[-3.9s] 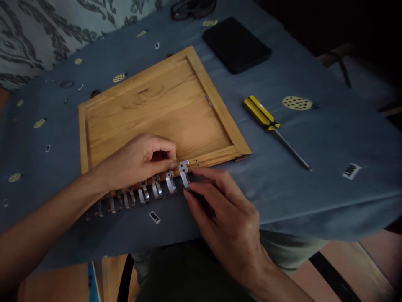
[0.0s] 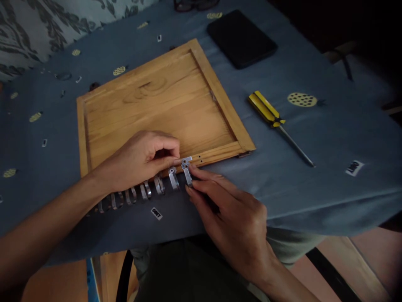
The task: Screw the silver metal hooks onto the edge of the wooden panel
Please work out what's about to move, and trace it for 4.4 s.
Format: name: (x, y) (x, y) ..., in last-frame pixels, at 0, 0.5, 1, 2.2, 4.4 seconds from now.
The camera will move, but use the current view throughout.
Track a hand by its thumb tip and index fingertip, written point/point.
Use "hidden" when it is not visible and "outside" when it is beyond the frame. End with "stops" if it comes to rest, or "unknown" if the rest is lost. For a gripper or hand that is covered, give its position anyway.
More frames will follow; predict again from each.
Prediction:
right hand: (194, 183)/(184, 189) (193, 185)/(185, 190) (191, 185)/(185, 191) (190, 186)/(182, 186) (58, 101)/(59, 89)

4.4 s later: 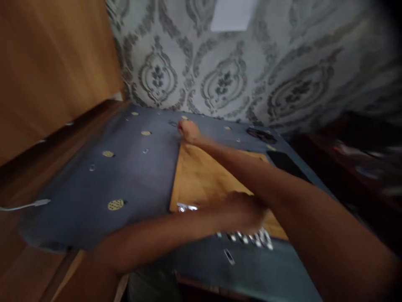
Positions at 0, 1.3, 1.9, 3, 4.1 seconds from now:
small screw: hidden (271, 228) (269, 227) (259, 224) (259, 226)
right hand: (171, 133)/(174, 127) (277, 231)/(271, 229) (273, 225)/(268, 230) (279, 229)/(269, 228) (279, 259)/(266, 231)

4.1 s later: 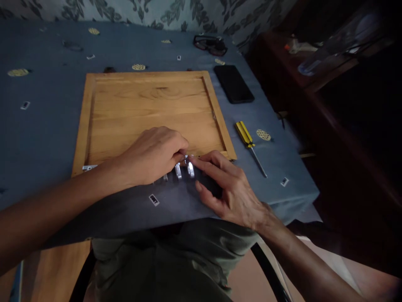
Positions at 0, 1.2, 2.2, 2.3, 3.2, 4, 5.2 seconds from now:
yellow and black screwdriver: (250, 145) (250, 145) (250, 145) (250, 145) (250, 145) (250, 145) (241, 121)
left hand: (178, 154)/(176, 162) (194, 180)/(180, 163) (191, 176)/(180, 161) stops
right hand: (194, 181)/(185, 159) (190, 177)/(184, 158) (190, 177)/(185, 158) (191, 177)/(184, 158) (191, 176)/(186, 159) (238, 155)/(239, 131) (226, 130)/(235, 120)

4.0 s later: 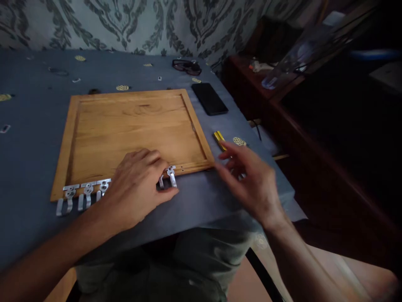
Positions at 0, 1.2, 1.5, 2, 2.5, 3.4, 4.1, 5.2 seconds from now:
yellow and black screwdriver: (225, 148) (204, 136) (202, 138) (197, 142) (188, 145) (179, 143) (181, 145) (182, 145)
right hand: (215, 162)/(213, 141) (194, 142)/(199, 134) (192, 143)/(196, 136) (176, 148)/(200, 147) (175, 146)/(182, 141) (173, 137)/(178, 124) (177, 135)/(198, 124) (178, 135)/(184, 120)

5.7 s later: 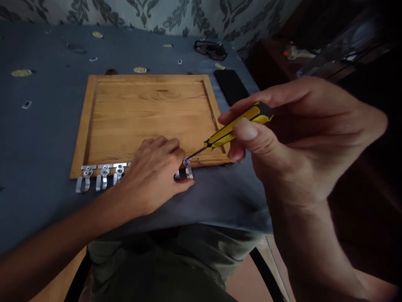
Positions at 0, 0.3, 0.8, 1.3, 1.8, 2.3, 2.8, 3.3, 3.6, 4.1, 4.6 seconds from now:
yellow and black screwdriver: (223, 135) (273, 124) (269, 140) (253, 140) hidden hidden hidden hidden (248, 141) stops
small screw: hidden hidden hidden hidden hidden hidden hidden (137, 89) (185, 133) (191, 155) (191, 159)
left hand: (188, 177)/(179, 165) (188, 176)/(179, 167) (187, 178)/(179, 170) (188, 178)/(180, 170) (196, 183)/(182, 165) (197, 173)/(204, 151) (197, 173)/(192, 163) (196, 181)/(182, 166) (193, 176)/(184, 162) (189, 177)/(180, 166) (187, 175)/(181, 168)

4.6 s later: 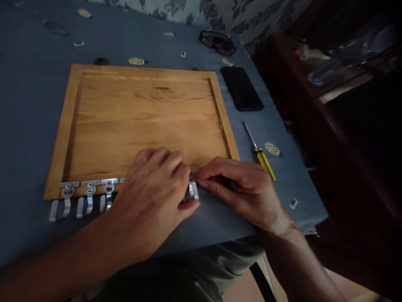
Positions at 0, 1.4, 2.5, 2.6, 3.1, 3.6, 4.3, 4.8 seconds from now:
right hand: (197, 181)/(198, 185) (192, 181)/(192, 182) (199, 186)/(181, 190) (199, 188)/(182, 190) (195, 190)/(182, 181) (205, 192)/(204, 190) (193, 180)/(191, 185) (195, 178)/(191, 181)

